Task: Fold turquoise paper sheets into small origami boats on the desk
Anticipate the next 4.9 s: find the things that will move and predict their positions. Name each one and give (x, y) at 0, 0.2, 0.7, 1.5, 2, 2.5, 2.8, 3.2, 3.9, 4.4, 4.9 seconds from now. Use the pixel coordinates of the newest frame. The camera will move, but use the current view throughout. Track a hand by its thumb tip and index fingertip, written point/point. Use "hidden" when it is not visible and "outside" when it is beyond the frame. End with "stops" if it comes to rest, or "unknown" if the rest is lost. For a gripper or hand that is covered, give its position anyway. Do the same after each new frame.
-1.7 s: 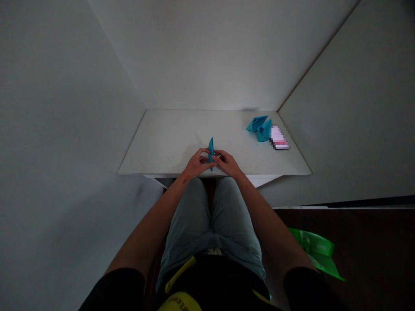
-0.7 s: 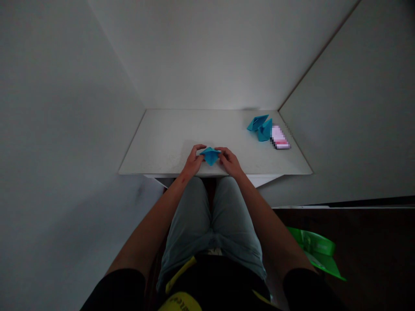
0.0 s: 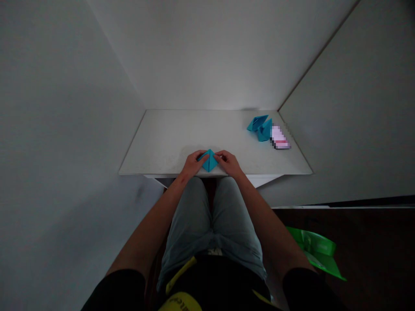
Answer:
turquoise origami paper boat: (209, 161) (210, 160) (210, 149) (211, 155) (209, 153) (223, 157) (266, 144) (266, 144) (264, 144) (236, 127) (225, 126)
left hand: (209, 156)/(207, 152) (209, 154)/(209, 156) (193, 145)/(193, 150) (200, 147)/(202, 159) (191, 143)/(195, 148) (189, 144)/(196, 148) (193, 145)/(197, 149) (196, 146)/(199, 150) (198, 147)/(200, 151) (201, 148)/(201, 152) (200, 135)/(200, 136)
right hand: (214, 156)/(214, 155) (215, 155)/(216, 157) (227, 146)/(230, 149) (224, 149)/(224, 159) (229, 147)/(224, 148) (240, 166)/(236, 165) (274, 161)/(277, 149) (270, 163)/(276, 154) (269, 148)/(268, 149) (236, 130)/(237, 132) unknown

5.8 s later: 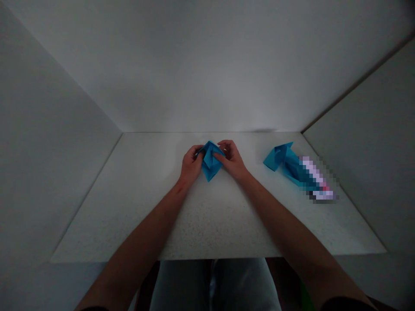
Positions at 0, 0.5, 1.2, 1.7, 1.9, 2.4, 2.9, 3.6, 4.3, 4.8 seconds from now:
turquoise origami paper boat: (211, 161) (210, 161) (207, 167) (205, 169) (206, 169) (207, 172) (209, 169) (203, 166) (206, 155) (211, 158)
left hand: (203, 151)/(205, 148) (204, 150)/(199, 146) (208, 154)/(201, 146) (207, 155)/(200, 146) (209, 156)/(201, 148) (211, 157)/(203, 149) (205, 156)/(202, 151) (197, 145)/(195, 150) (181, 145)/(182, 147) (209, 155)/(191, 135)
right hand: (214, 153)/(219, 145) (215, 154)/(216, 152) (211, 159)/(215, 153) (208, 166)/(209, 151) (210, 163)/(208, 151) (211, 162)/(209, 153) (213, 161)/(210, 151) (209, 165)/(208, 153) (220, 148)/(218, 146) (222, 150)/(222, 140)

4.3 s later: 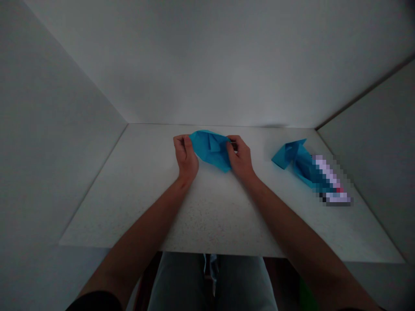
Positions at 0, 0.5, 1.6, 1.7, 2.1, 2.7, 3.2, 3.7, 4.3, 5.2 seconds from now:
turquoise origami paper boat: (211, 149) (217, 152) (225, 157) (225, 157) (227, 157) (224, 155) (221, 163) (222, 163) (173, 173) (130, 183)
left hand: (186, 137)/(187, 140) (214, 149)/(197, 127) (222, 156)/(221, 136) (221, 154)/(220, 136) (211, 141)/(211, 145) (195, 136)/(195, 140) (212, 152)/(210, 139) (214, 156)/(200, 140) (185, 162)/(192, 155) (162, 168)/(153, 160)
right hand: (227, 143)/(224, 140) (228, 144)/(229, 134) (230, 144)/(230, 149) (231, 143)/(232, 149) (260, 128)/(248, 137) (266, 126)/(265, 132) (233, 146)/(229, 136) (228, 153)/(234, 140) (249, 140)/(243, 137) (240, 141)/(234, 144)

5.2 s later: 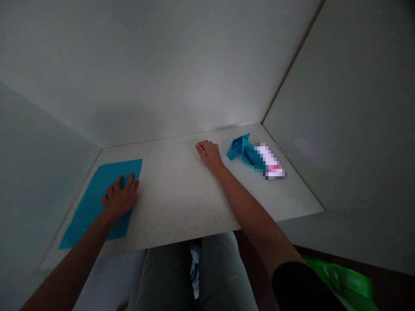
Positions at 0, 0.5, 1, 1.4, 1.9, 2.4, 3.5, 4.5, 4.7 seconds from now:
turquoise origami paper boat: (253, 158) (252, 156) (222, 140) (196, 163) (190, 163) (190, 172) (188, 158) (189, 165) (188, 161)
left hand: (136, 181)/(129, 176) (238, 161)/(243, 154) (215, 155)/(216, 150) (185, 164)/(190, 165) (181, 160)/(184, 154) (185, 159)/(183, 157) (183, 159)/(172, 150) (176, 155)/(175, 146) (174, 152)/(180, 156)

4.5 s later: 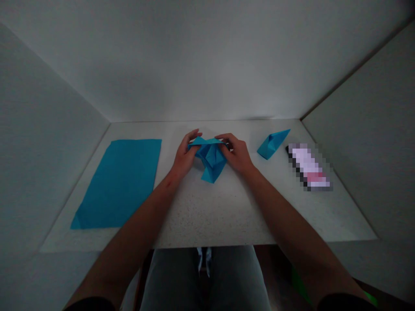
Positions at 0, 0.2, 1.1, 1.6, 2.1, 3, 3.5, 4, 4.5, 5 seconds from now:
turquoise origami paper boat: (211, 157) (210, 152) (214, 149) (219, 153) (212, 137) (208, 125) (217, 128) (220, 132) (216, 132) (188, 139)
left hand: (201, 143)/(199, 132) (199, 140)/(203, 145) (206, 141)/(210, 142) (197, 135)/(200, 139) (182, 126)/(190, 126) (179, 125)/(185, 123) (198, 138)/(199, 139) (198, 137)/(205, 141) (190, 133)/(192, 141) (138, 141)/(137, 144)
right hand: (218, 143)/(215, 139) (219, 141)/(219, 139) (222, 138)/(224, 143) (252, 122)/(245, 133) (252, 121)/(249, 129) (239, 124)/(240, 128) (246, 123)/(243, 125) (248, 125)/(246, 124) (249, 121)/(247, 120) (241, 125)/(240, 128)

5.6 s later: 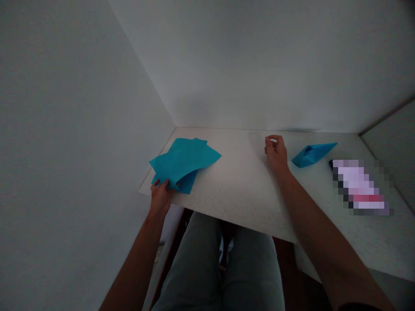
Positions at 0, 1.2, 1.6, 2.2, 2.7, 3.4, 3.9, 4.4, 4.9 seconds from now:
turquoise origami paper boat: (312, 155) (312, 155) (312, 155) (314, 140) (244, 153) (245, 161) (243, 161) (242, 158) (250, 153)
left hand: (169, 179)/(160, 179) (186, 183)/(170, 172) (274, 155)/(270, 144) (298, 137)/(302, 132) (244, 155)/(243, 141) (237, 147)/(238, 145) (243, 148)/(242, 149) (235, 138)/(233, 145) (244, 149)/(241, 149)
right hand: (265, 139)/(267, 140) (262, 140)/(260, 146) (253, 143)/(251, 148) (249, 152)/(248, 154) (255, 145)/(254, 145) (251, 152)/(252, 154) (249, 154)/(252, 155) (249, 155)/(252, 150) (255, 147)/(258, 144)

